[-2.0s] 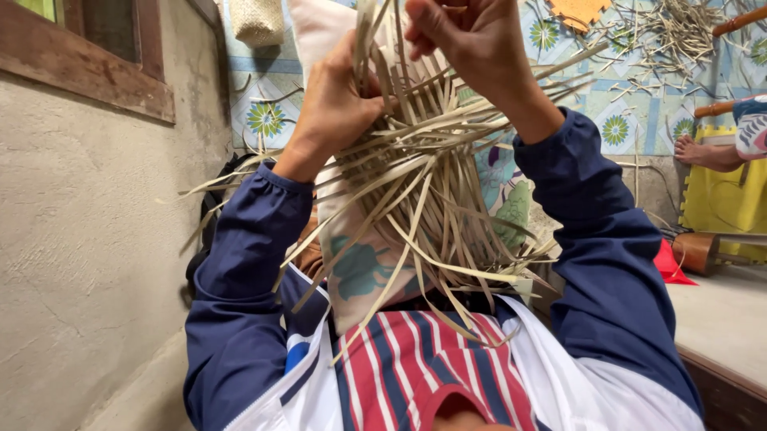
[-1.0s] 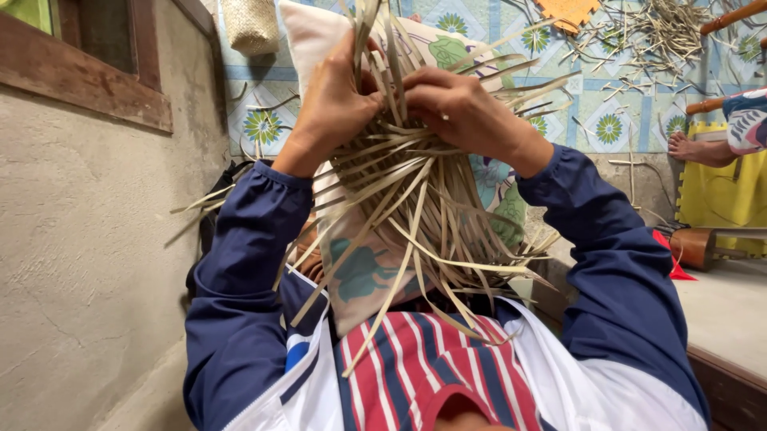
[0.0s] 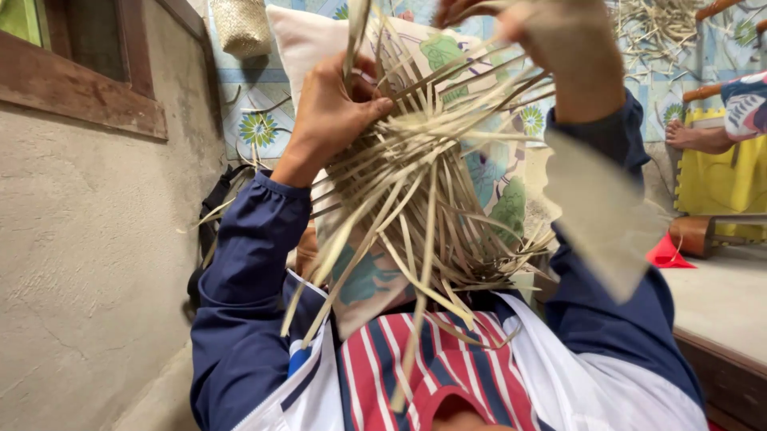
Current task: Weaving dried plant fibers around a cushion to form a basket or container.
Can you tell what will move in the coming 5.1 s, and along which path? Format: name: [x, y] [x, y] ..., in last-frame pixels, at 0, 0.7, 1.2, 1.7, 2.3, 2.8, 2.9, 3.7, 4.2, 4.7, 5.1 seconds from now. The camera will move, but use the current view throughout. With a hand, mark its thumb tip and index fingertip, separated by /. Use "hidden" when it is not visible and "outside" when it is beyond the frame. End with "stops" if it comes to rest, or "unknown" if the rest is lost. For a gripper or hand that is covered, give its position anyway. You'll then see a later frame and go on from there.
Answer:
partly woven basket of dried leaf strips: [401, 150] [401, 153] [397, 163] [400, 162] [406, 156] [407, 159] [407, 161] [413, 167] [407, 168] [417, 170] [416, 166]
left hand: [389, 106]/[380, 78] [390, 108]/[393, 99] [385, 101]/[386, 110] [398, 110]/[397, 109] [406, 95]/[402, 109] [407, 98]/[396, 104] [404, 98]/[395, 103] [411, 109]/[407, 106] [408, 112]/[404, 97] [416, 92]/[411, 77] [403, 105]/[410, 65]

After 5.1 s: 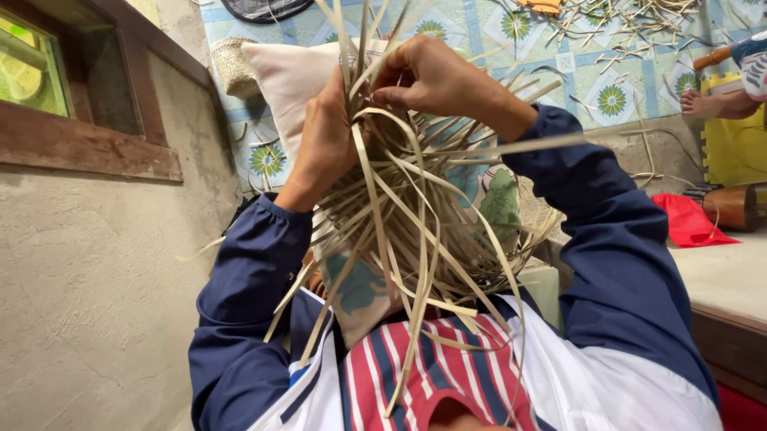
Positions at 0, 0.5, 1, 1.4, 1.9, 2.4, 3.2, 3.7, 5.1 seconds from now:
left hand: [370, 118]/[369, 79] [369, 110]/[362, 81] [378, 110]/[367, 81] [385, 120]/[377, 71] [382, 125]/[379, 72] [399, 124]/[386, 76] [396, 129]/[384, 107] [399, 128]/[399, 120] [395, 122]/[383, 105]
right hand: [378, 102]/[376, 96] [392, 145]/[388, 140] [407, 134]/[394, 133] [401, 136]/[396, 119] [394, 127]/[382, 127] [387, 137]/[385, 131] [493, 7]/[454, 5] [396, 109]/[394, 105] [520, 88]/[477, 69]

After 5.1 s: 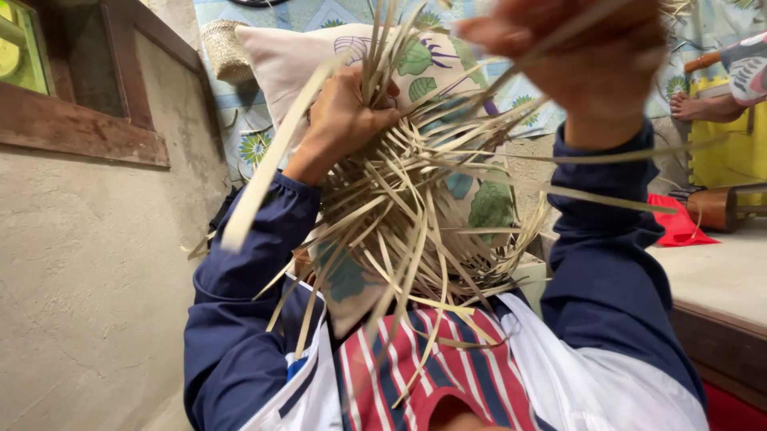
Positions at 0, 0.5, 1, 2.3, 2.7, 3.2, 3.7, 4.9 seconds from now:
partly woven basket of dried leaf strips: [398, 174] [379, 165] [370, 178] stops
left hand: [400, 113]/[388, 95] [384, 94]/[379, 86] [336, 149]/[328, 131] [339, 148]/[337, 141] [342, 142]/[337, 146] [349, 147]/[342, 142] [344, 130]/[341, 133] [313, 181]/[294, 154]
right hand: [536, 75]/[496, 52] [376, 188]/[366, 187] [357, 150]/[350, 146] [351, 125]/[342, 122] [343, 128]/[339, 129] [358, 143]/[353, 132] [362, 153]/[339, 134] [356, 150]/[336, 125]

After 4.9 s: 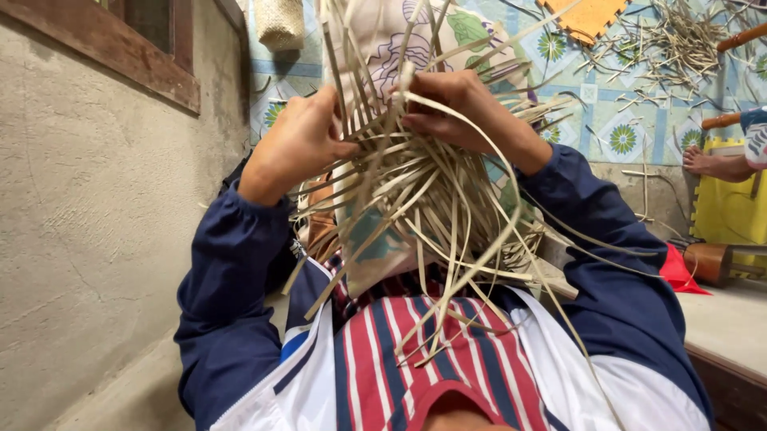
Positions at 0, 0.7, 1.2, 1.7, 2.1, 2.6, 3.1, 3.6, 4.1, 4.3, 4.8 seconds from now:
partly woven basket of dried leaf strips: [413, 153] [415, 157] [425, 154] [418, 155] [416, 155] [422, 168] [419, 177] [420, 192] [415, 188] [419, 184] [430, 181]
left hand: [354, 150]/[341, 120] [361, 123]/[370, 134] [401, 123]/[402, 97] [368, 31]/[369, 28] [370, 69]/[339, 8] [377, 155]/[377, 150] [425, 232]/[441, 207] [347, 186]/[343, 175] [347, 165]/[353, 163] [356, 163]/[364, 164] [359, 156]/[368, 155]
right hand: [405, 126]/[393, 96] [403, 131]/[391, 126] [402, 134]/[385, 116] [397, 143]/[382, 126] [398, 137]/[382, 124] [407, 133]/[397, 124] [400, 142]/[402, 143] [394, 172]/[376, 175] [372, 167]/[356, 163] [370, 152]/[360, 148] [376, 161]/[369, 155]

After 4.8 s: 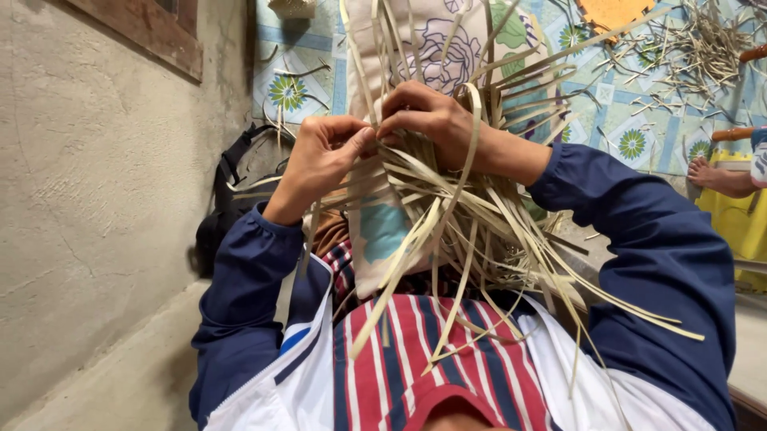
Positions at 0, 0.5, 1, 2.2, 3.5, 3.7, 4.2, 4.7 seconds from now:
left hand: [371, 137]/[381, 137] [383, 137]/[371, 109] [428, 154]/[447, 147] [383, 125]/[384, 117] [382, 137]/[384, 127] [386, 130]/[380, 120] [382, 131]/[384, 116] [389, 122]/[387, 134]
right hand: [388, 144]/[382, 137] [382, 183]/[377, 67] [390, 194]/[376, 85] [397, 132]/[389, 122] [383, 129]/[383, 121] [385, 126]/[376, 118] [384, 104]/[383, 98] [394, 139]/[401, 140]

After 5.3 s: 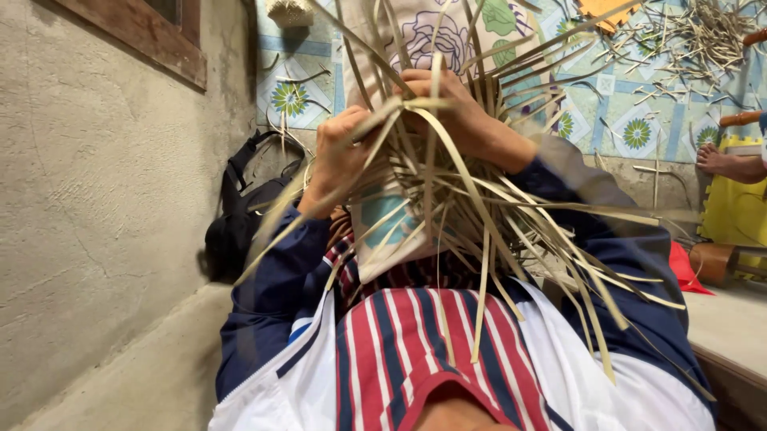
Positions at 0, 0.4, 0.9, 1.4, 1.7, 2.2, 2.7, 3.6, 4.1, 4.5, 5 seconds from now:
partly woven basket of dried leaf strips: [429, 165] [430, 160] [429, 164] [431, 166] [431, 162] [431, 162] [437, 163] [443, 162] [438, 156] [433, 153] [440, 153]
left hand: [385, 125]/[382, 134] [384, 125]/[379, 133] [391, 125]/[383, 134] [395, 126]/[396, 98] [396, 123]/[390, 123] [391, 115]/[392, 115] [401, 123]/[399, 122] [401, 119]/[404, 114] [399, 121]/[402, 102] [393, 118]/[396, 104] [403, 119]/[402, 106]
right hand: [400, 126]/[398, 128] [404, 129]/[400, 131] [405, 130]/[396, 130] [398, 108]/[390, 104] [396, 97]/[392, 103] [395, 123]/[393, 103] [397, 117]/[406, 117] [415, 128]/[394, 115] [385, 101]/[392, 93] [395, 97]/[403, 76] [401, 96]/[396, 99]

